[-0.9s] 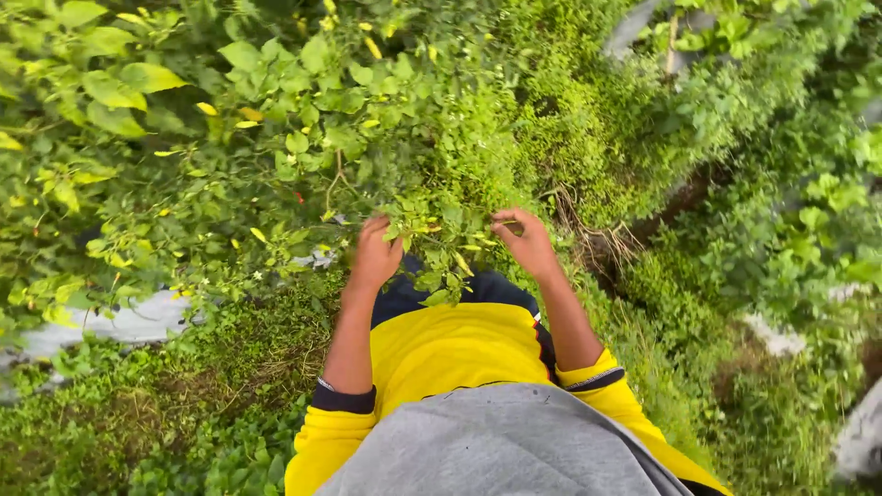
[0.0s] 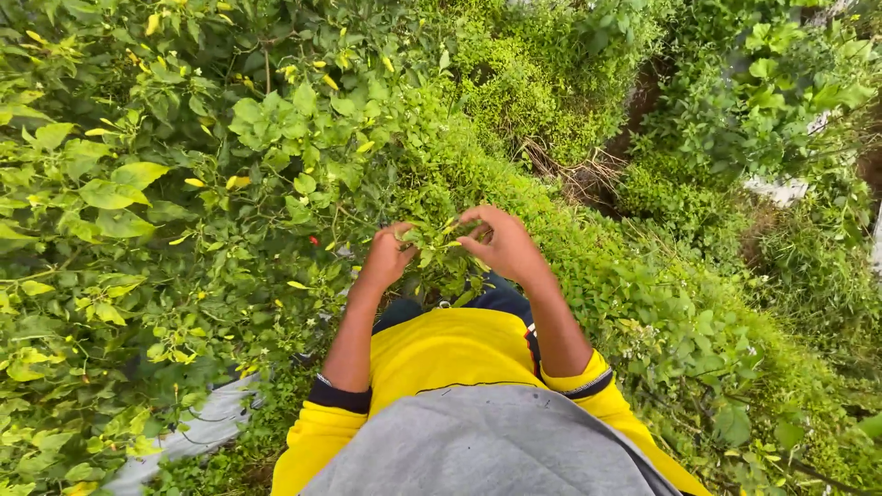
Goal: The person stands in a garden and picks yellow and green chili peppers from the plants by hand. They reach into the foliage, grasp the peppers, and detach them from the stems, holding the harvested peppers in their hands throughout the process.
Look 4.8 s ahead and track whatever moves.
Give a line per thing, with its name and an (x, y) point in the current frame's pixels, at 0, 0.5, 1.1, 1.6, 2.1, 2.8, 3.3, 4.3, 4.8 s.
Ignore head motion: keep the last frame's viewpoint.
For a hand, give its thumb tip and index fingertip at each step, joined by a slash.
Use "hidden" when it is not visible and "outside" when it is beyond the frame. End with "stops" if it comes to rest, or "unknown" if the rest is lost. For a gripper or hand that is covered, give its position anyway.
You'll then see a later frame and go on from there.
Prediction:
leafy chili pepper sprig: (436, 248) (402, 254) (404, 242) (399, 234) (402, 232) (405, 239) (411, 244) (414, 227) (418, 226)
left hand: (413, 246)/(412, 226) (401, 252)/(407, 234) (399, 243)/(403, 225) (398, 230)/(402, 222) (399, 236)/(399, 228) (394, 243)/(402, 224) (401, 253)/(420, 239) (411, 228)/(416, 221) (418, 224)/(420, 218)
right hand: (463, 241)/(462, 222) (429, 256)/(435, 247) (420, 250)/(418, 242) (418, 241)/(413, 227) (419, 242)/(418, 230) (421, 250)/(418, 242) (426, 263)/(429, 248) (413, 256)/(419, 254) (408, 250)/(421, 245)

